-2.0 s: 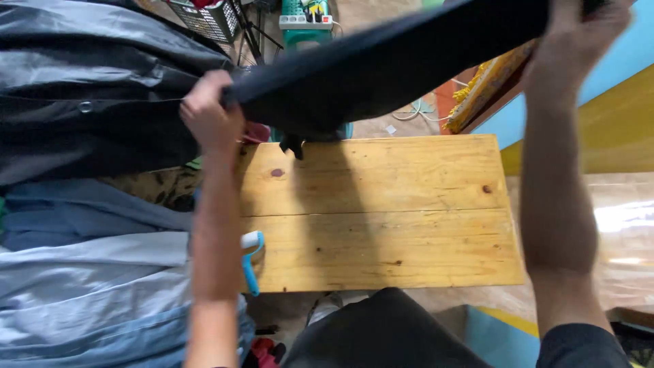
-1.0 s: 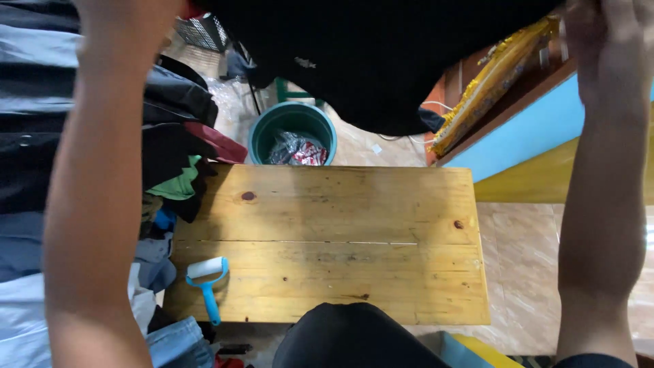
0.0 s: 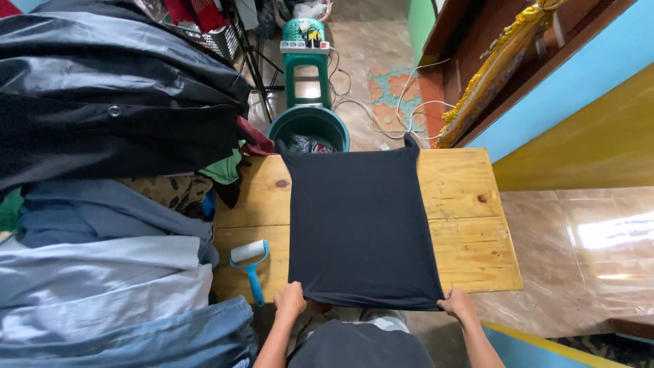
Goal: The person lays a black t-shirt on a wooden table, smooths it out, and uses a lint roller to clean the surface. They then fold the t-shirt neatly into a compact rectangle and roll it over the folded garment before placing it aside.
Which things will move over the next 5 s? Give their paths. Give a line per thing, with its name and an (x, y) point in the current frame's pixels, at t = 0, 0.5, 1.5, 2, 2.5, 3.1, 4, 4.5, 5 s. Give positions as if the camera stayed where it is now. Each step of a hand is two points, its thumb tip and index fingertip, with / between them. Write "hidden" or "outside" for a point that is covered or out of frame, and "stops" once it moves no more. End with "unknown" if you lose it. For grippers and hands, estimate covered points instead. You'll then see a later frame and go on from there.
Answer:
black t-shirt: (358, 220) (364, 238) (360, 240) (361, 231) (359, 235) (362, 235) (366, 223) (363, 216) (359, 222)
left hand: (297, 299)/(297, 296) (298, 331)/(301, 329) (312, 254)/(291, 241) (327, 251)/(313, 230) (281, 198)/(265, 199) (276, 190)/(273, 195) (270, 179)/(261, 183) (298, 188)/(279, 176) (270, 200)/(254, 201)
right hand: (436, 302)/(451, 303) (438, 346)/(452, 345) (412, 233)/(422, 230) (424, 223)/(439, 222) (424, 191)/(430, 195) (435, 192)/(439, 194) (447, 178)/(461, 174) (408, 183)/(428, 170) (400, 205)/(411, 188)

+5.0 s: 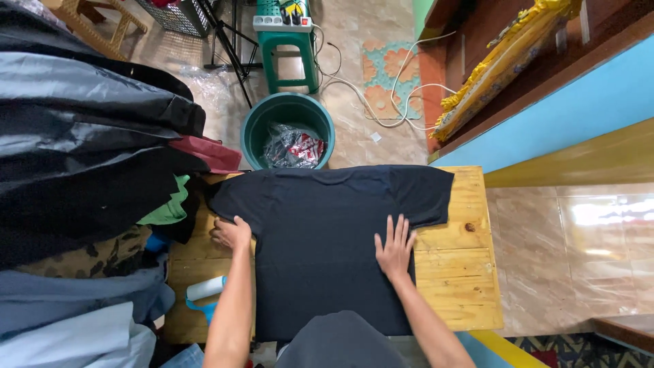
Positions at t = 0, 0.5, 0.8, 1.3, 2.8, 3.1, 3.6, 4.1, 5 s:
blue lint roller: (206, 301) (206, 301) (206, 301) (206, 301) (288, 240) (295, 177) (376, 204) (399, 221) (261, 272)
left hand: (236, 216)/(218, 217) (236, 209)/(236, 212) (236, 223)/(236, 227) (270, 229)/(256, 214) (299, 252)/(296, 261) (307, 188)/(308, 192) (386, 215)/(381, 211) (403, 232)/(402, 230) (278, 282)/(280, 288)
right hand: (377, 232)/(391, 213) (386, 253)/(400, 235) (390, 261)/(402, 242) (400, 231)/(417, 212) (384, 275)/(399, 252) (384, 277)/(398, 252) (384, 280)/(398, 255) (386, 279)/(398, 255) (379, 276)/(394, 250)

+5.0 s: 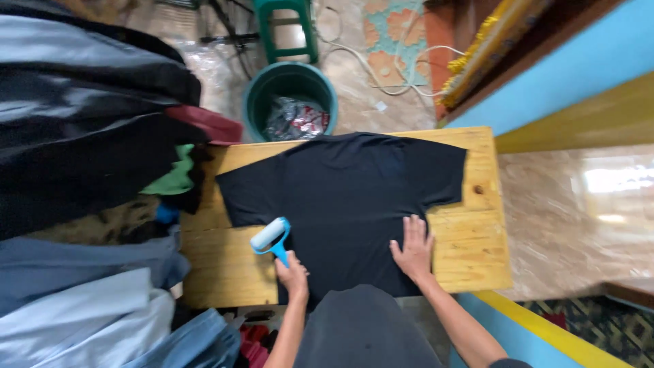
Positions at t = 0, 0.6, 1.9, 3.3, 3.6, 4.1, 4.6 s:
black t-shirt: (353, 220) (353, 220) (353, 220) (350, 224) (350, 221) (347, 217) (349, 207)
blue lint roller: (274, 243) (265, 218) (291, 267) (295, 241) (295, 202) (279, 148) (296, 229)
left hand: (291, 252)/(293, 258) (276, 228)/(279, 230) (310, 283)/(303, 284) (304, 260)/(293, 259) (304, 219)/(291, 218) (287, 162)/(274, 158) (306, 235)/(289, 224)
right hand: (390, 243)/(405, 217) (341, 203)/(360, 181) (387, 281)/(399, 257) (386, 234)/(398, 213) (386, 197)/(399, 176) (388, 168)/(401, 148) (388, 238)/(402, 218)

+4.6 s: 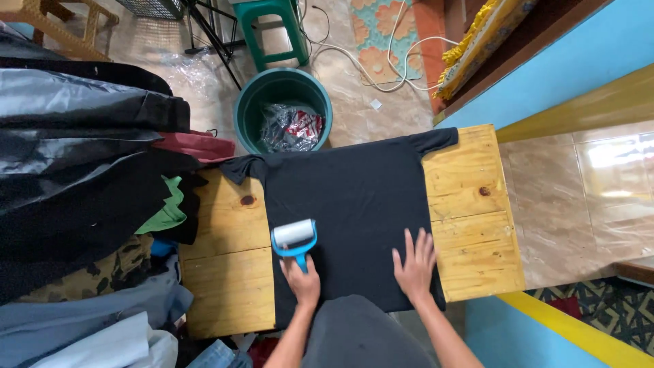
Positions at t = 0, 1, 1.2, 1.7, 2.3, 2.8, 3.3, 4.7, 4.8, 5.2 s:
blue lint roller: (296, 245) (295, 262) (301, 268) (401, 271) (400, 227) (305, 269) (350, 288) (212, 239) stops
left hand: (307, 252)/(289, 242) (309, 273)/(292, 265) (311, 279)/(299, 276) (405, 282)/(406, 288) (398, 234)/(402, 241) (299, 284)/(298, 280) (343, 293)/(333, 290) (227, 261)/(211, 263) (243, 261)/(222, 261) (288, 262)/(281, 266)
right hand: (393, 249)/(405, 227) (395, 260)/(406, 235) (400, 261)/(411, 238) (414, 270)/(434, 251) (406, 290)/(435, 260) (403, 287)/(438, 258) (406, 287)/(435, 258) (430, 260)/(438, 245) (430, 259)/(435, 248) (430, 261)/(433, 262)

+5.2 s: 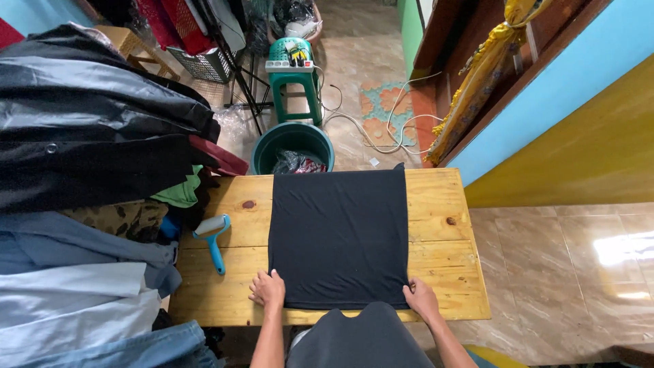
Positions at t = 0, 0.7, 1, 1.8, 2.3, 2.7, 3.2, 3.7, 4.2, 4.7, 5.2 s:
black t-shirt: (339, 237) (341, 248) (341, 251) (334, 283) (325, 263) (325, 263) (331, 250) (325, 248) (318, 260) (309, 262) (306, 257)
left hand: (274, 270)/(267, 274) (272, 313)/(268, 319) (271, 328)/(269, 335) outside (289, 338)/(293, 339) (354, 265)/(353, 252) (381, 228)/(378, 206) (380, 218)/(375, 201) (359, 229)/(351, 227) (358, 217)/(356, 217) (341, 211)/(341, 212)
right hand: (404, 286)/(408, 289) (411, 319)/(421, 323) (412, 337)/(422, 341) outside (412, 284)/(421, 281) (398, 227)/(421, 215) (414, 226)/(414, 225) (389, 221)/(385, 210) (372, 232)/(368, 222) (382, 215)/(367, 205) (378, 212)/(378, 210)

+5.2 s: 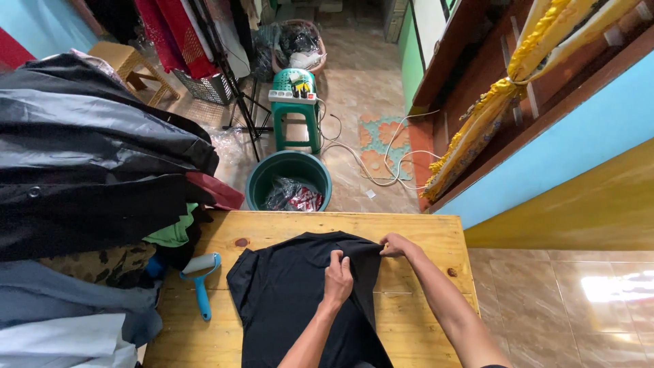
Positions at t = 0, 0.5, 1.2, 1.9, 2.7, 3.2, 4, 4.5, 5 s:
black t-shirt: (307, 307) (310, 310) (309, 310) (317, 309) (319, 287) (314, 279) (317, 276) (317, 282) (316, 286)
left hand: (346, 257)/(345, 257) (317, 256)/(315, 253) (321, 274)/(317, 272) (307, 275)/(300, 263) (280, 241)/(264, 227) (241, 242)/(231, 231) (304, 281)/(293, 258) (326, 308)/(316, 281) (337, 303)/(320, 285)
right hand: (380, 254)/(379, 250) (376, 254)/(372, 250) (372, 250)/(371, 248) (372, 246)/(383, 241) (383, 216)/(384, 213) (380, 212)/(382, 210) (364, 274)/(377, 255) (378, 361)/(396, 346) outside

